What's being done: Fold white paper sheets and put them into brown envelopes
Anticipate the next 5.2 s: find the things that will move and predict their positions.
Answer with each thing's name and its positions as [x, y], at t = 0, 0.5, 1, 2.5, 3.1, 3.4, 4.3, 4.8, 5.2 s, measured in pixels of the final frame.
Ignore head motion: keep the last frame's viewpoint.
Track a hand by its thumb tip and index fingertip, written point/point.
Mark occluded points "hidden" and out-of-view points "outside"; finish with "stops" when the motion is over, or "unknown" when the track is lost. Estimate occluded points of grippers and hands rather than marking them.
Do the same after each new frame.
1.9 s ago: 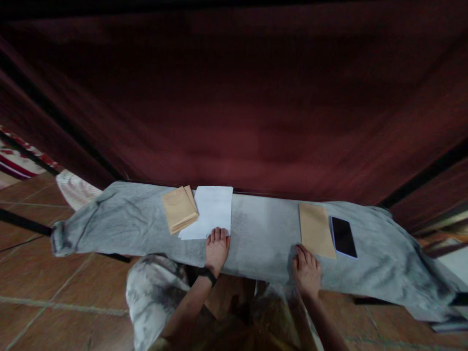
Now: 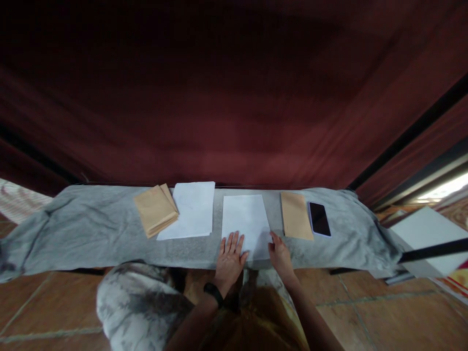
left hand: [245, 253]/[244, 237] [243, 245]/[243, 231] [244, 238]/[247, 224] [237, 203]/[232, 195] [236, 203]/[233, 195] [238, 202]/[232, 195] [239, 203]/[232, 195] [252, 205]/[248, 197] [237, 205]/[233, 196]
right hand: [272, 245]/[269, 233] [272, 243]/[268, 234] [245, 233]/[244, 223] [252, 201]/[258, 194] [242, 204]/[242, 197] [245, 202]/[249, 195] [251, 213]/[253, 203] stops

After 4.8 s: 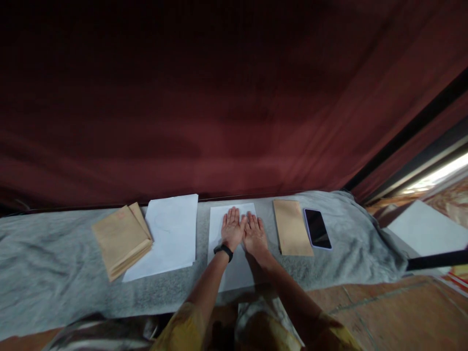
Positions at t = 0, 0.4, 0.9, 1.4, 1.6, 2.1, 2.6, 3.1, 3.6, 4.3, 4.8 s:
left hand: [244, 220]/[238, 210] [226, 222]/[220, 210] [240, 265]/[236, 247] [233, 268]/[236, 248] [232, 268]/[228, 250] [228, 276]/[222, 255] [245, 290]/[246, 268] [234, 287]/[230, 264] [231, 284]/[222, 262] [232, 284]/[222, 262] [239, 266]/[238, 247]
right hand: [245, 230]/[244, 218] [242, 229]/[244, 217] [243, 228]/[244, 216] [234, 256]/[234, 242] [243, 261]/[244, 244] [258, 269]/[260, 249] [244, 275]/[241, 257] [253, 273]/[255, 254] [255, 272]/[257, 254] [254, 272]/[257, 254] [250, 260]/[249, 245]

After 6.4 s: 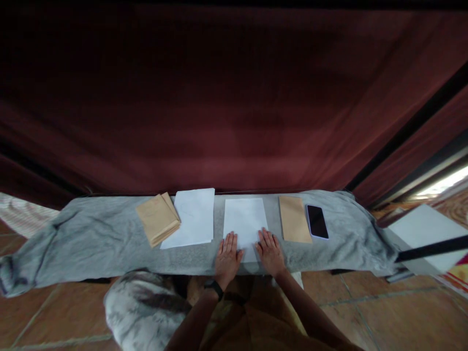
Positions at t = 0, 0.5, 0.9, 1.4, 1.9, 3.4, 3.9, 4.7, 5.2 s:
left hand: [240, 251]/[237, 236] [229, 243]/[225, 233] [226, 242]/[221, 229] [226, 250]/[226, 237] [224, 246]/[225, 235] [238, 213]/[234, 204] [238, 214]/[236, 205] [238, 214]/[235, 204] [248, 240]/[245, 227]
right hand: [257, 246]/[259, 232] [262, 247]/[265, 234] [264, 249]/[264, 237] [278, 250]/[268, 239] [246, 237]/[242, 229] [253, 218]/[256, 209] [245, 211]/[247, 203] [245, 236]/[247, 224] [250, 241]/[249, 227]

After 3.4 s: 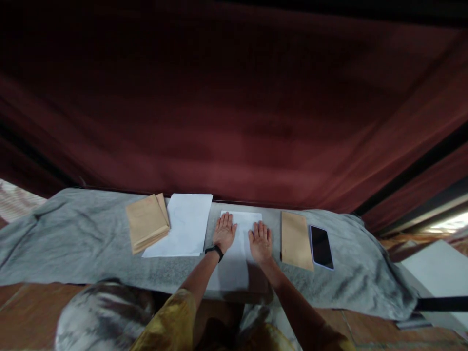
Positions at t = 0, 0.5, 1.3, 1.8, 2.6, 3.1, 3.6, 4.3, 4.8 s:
left hand: [235, 225]/[231, 215] [234, 226]/[233, 216] [234, 226]/[232, 215] [241, 259]/[240, 243] [219, 267]/[217, 250] [214, 288]/[226, 275] [216, 283]/[223, 280] [216, 247]/[210, 234] [213, 259]/[215, 243]
right hand: [250, 233]/[255, 223] [242, 224]/[245, 215] [239, 254]/[243, 239] [244, 260]/[245, 243] [259, 269]/[264, 253] [263, 276]/[262, 261] [278, 278]/[270, 264] [264, 261]/[261, 264] [267, 268]/[266, 270]

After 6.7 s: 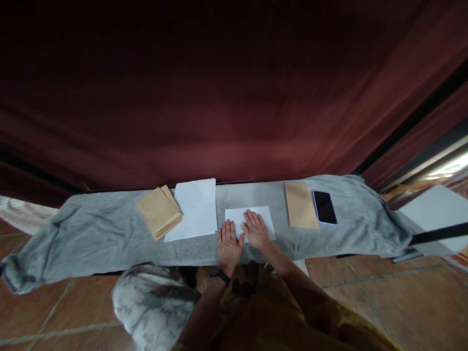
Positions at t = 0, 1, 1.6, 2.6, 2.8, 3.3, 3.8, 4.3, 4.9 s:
left hand: [240, 235]/[232, 221] [252, 222]/[248, 211] [241, 228]/[233, 216] [242, 222]/[237, 210] stops
right hand: [244, 226]/[244, 214] [258, 222]/[262, 210] [259, 222]/[262, 209] [259, 222]/[262, 210] [255, 220]/[258, 209] [248, 221]/[249, 210] [261, 219]/[266, 207] [249, 236]/[252, 222] [257, 238]/[262, 224]

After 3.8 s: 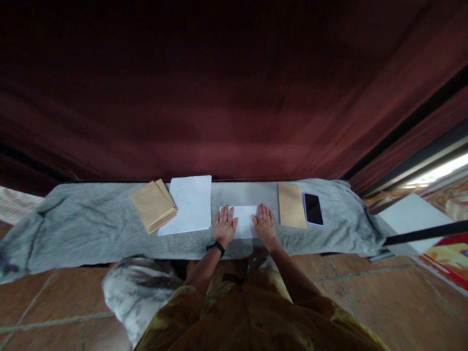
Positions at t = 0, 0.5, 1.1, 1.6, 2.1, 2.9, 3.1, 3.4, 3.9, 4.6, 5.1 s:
right hand: [254, 217]/[260, 207] [242, 233]/[245, 220] [250, 236]/[255, 222] stops

